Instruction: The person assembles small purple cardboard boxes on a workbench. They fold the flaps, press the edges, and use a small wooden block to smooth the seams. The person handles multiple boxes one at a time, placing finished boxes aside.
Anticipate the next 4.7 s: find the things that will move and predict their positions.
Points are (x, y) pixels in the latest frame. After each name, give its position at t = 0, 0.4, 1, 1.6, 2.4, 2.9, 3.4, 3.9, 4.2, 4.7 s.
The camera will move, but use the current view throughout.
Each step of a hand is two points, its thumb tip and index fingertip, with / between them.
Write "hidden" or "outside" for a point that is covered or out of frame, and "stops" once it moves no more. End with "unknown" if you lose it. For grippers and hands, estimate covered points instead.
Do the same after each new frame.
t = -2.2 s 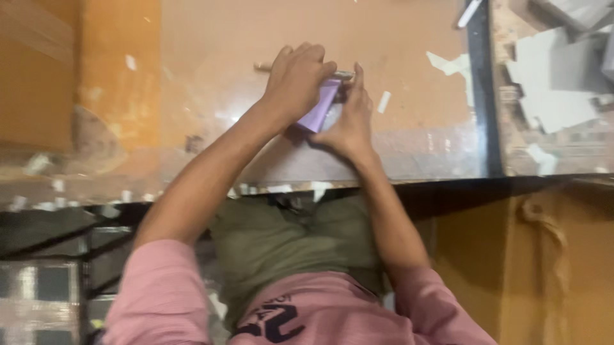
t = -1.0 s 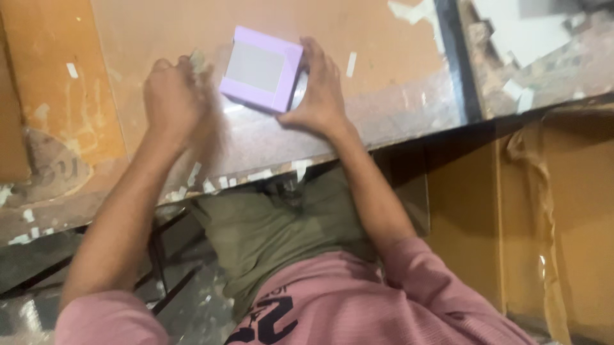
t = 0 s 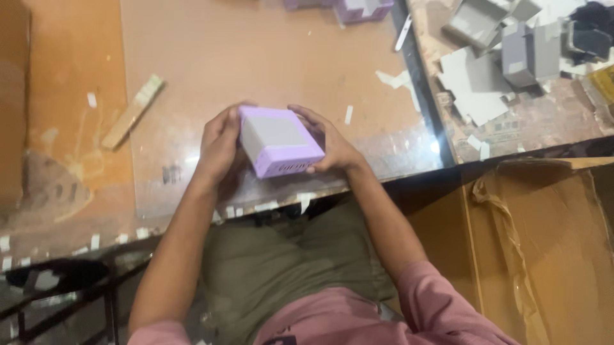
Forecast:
purple cardboard box: (280, 141) (282, 159) (282, 152) (281, 164) (266, 161) (266, 157) (259, 172) (249, 178) stops
left hand: (235, 107)/(249, 108) (248, 124)/(254, 123) (260, 164)/(235, 118) (279, 188)/(236, 129) (284, 178)/(228, 128) (287, 170)/(240, 127) (257, 149)/(224, 123) (255, 144)/(249, 140) (254, 144)/(252, 138) (245, 149)/(251, 138)
right hand: (309, 170)/(292, 107) (312, 189)/(283, 122) (314, 187)/(291, 113) (316, 194)/(292, 118) (297, 191)/(298, 170) (294, 183)/(296, 164) (284, 203)/(284, 189) (260, 187)/(258, 141) (259, 188)/(257, 147) (255, 183)/(253, 152)

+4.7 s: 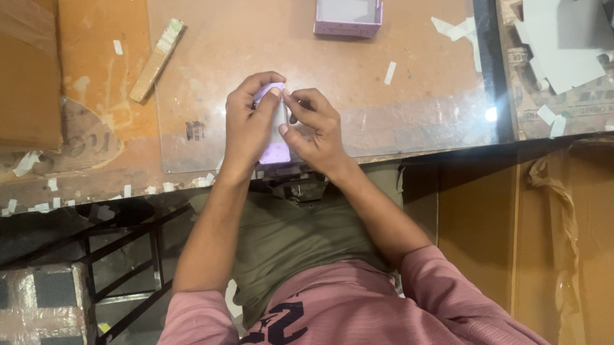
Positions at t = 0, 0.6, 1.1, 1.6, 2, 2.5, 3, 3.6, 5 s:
purple cardboard box: (275, 125) (273, 128) (272, 128) (271, 126) (273, 128) (274, 133) (274, 137) (279, 140) (283, 148)
left hand: (276, 92)/(282, 82) (273, 93)/(280, 84) (272, 92)/(275, 85) (273, 88)/(272, 86) (278, 86)/(267, 85) (272, 86)/(266, 85) (266, 85)/(267, 88) (261, 86)/(263, 89) (263, 89)/(270, 95)
right hand: (284, 127)/(283, 95) (283, 126)/(282, 92) (281, 125)/(284, 94) (281, 124)/(281, 94) (283, 124)/(282, 91) (280, 123)/(279, 92) (281, 121)/(273, 94) (282, 116)/(270, 90) (279, 123)/(282, 112)

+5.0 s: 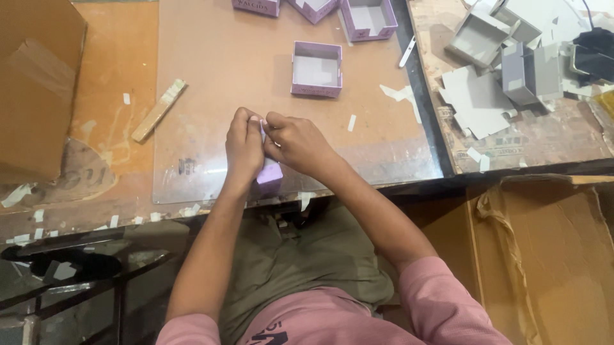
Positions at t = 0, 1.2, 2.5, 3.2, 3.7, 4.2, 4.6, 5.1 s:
purple cardboard box: (268, 163) (249, 149) (293, 131) (353, 183) hidden hidden hidden hidden
wooden smoothing block: (159, 110) (159, 110) (153, 112) (154, 113) (168, 108) (183, 102) (195, 97) (185, 109)
left hand: (252, 117)/(258, 123) (234, 117)/(239, 120) (175, 115)/(152, 96) (155, 131)/(143, 112) unknown
right hand: (265, 139)/(267, 132) (247, 190)/(257, 113) (320, 121)/(264, 116) (400, 167)/(354, 151) unknown

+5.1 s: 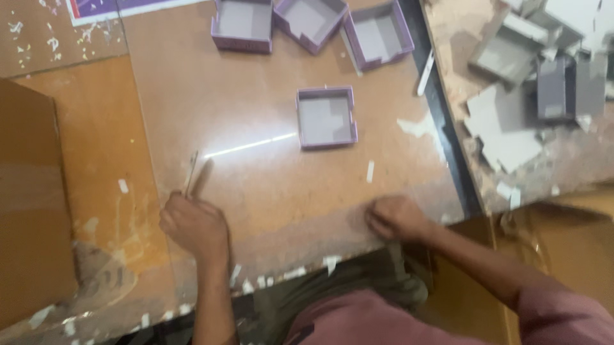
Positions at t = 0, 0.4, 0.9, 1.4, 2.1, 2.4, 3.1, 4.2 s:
wooden smoothing block: (189, 184) (184, 199) (193, 191) (202, 190) (295, 188) (311, 181) (301, 178) (316, 182)
purple cardboard box: (326, 117) (322, 117) (312, 151) (296, 128) (307, 127) (306, 123) (287, 114) (280, 121)
left hand: (192, 199)/(180, 193) (190, 204)/(177, 197) (194, 198)/(183, 191) (200, 196)/(191, 192) (282, 189)/(282, 167) (300, 181)/(305, 156) (287, 185)/(287, 165) (307, 183)/(310, 169)
right hand: (369, 214)/(373, 209) (309, 164)/(307, 152) (313, 212)/(309, 201) (308, 131)/(317, 112) (325, 162)/(323, 142) (326, 155)/(320, 138) (321, 153)/(312, 127) (282, 139)/(260, 123)

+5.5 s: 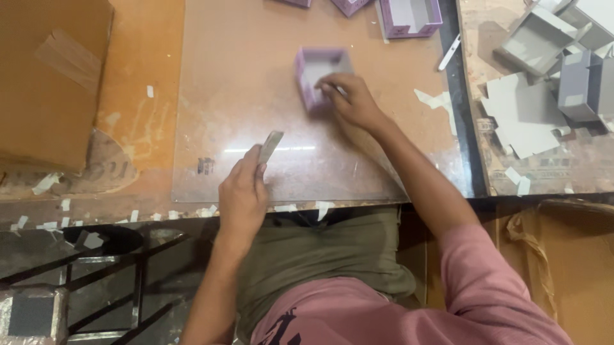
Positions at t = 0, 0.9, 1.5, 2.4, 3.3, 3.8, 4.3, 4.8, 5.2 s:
wooden smoothing block: (263, 159) (321, 169) (293, 154) (298, 117) (305, 143) (263, 117) (245, 142) (265, 175) (315, 187)
purple cardboard box: (324, 77) (302, 147) (305, 133) (312, 140) (305, 133) (295, 140) (301, 141) (297, 147) (311, 151)
left hand: (260, 166)/(259, 146) (306, 178)/(318, 151) (275, 165)/(292, 140) (297, 138)/(314, 111) (289, 157)/(310, 135) (269, 122)/(270, 94) (254, 144)/(250, 139) (275, 176)/(271, 171) (323, 191)/(319, 183)
right hand: (324, 92)/(318, 88) (337, 165)/(324, 165) (318, 180)/(312, 164) (322, 162)/(312, 152) (316, 165)/(310, 158) (311, 177)/(306, 164) (310, 182)/(309, 171) (317, 175)/(319, 173) (331, 147)/(347, 130)

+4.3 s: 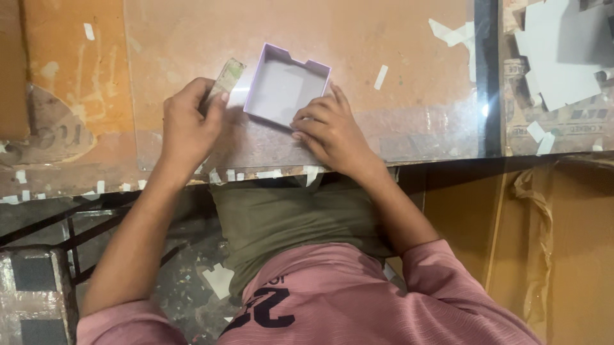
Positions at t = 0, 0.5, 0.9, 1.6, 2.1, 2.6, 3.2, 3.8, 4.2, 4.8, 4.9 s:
wooden smoothing block: (217, 92) (247, 129) (304, 142) (265, 145) (324, 139) (339, 130) (329, 103) (325, 115) (280, 132) (250, 123) (258, 122)
purple cardboard box: (287, 88) (282, 95) (300, 98) (391, 81) (358, 92) (355, 92) (355, 95) (359, 88) (365, 83) (356, 47) (360, 44)
left hand: (228, 94)/(223, 89) (258, 131)/(253, 125) (313, 147)/(308, 137) (268, 152)/(265, 118) (301, 151)/(316, 126) (335, 142)/(337, 133) (317, 118)/(322, 104) (310, 126)/(323, 111) (285, 118)/(286, 105) (253, 111)/(255, 104) (260, 110)/(261, 98)
right hand: (298, 137)/(296, 125) (305, 130)/(308, 127) (323, 94)/(341, 72) (361, 83)/(367, 47) (341, 81)/(321, 40) (337, 79)/(321, 52) (341, 75)/(329, 52) (365, 56)/(347, 36) (411, 78)/(423, 51) (350, 99)/(358, 61) (347, 101)/(354, 80)

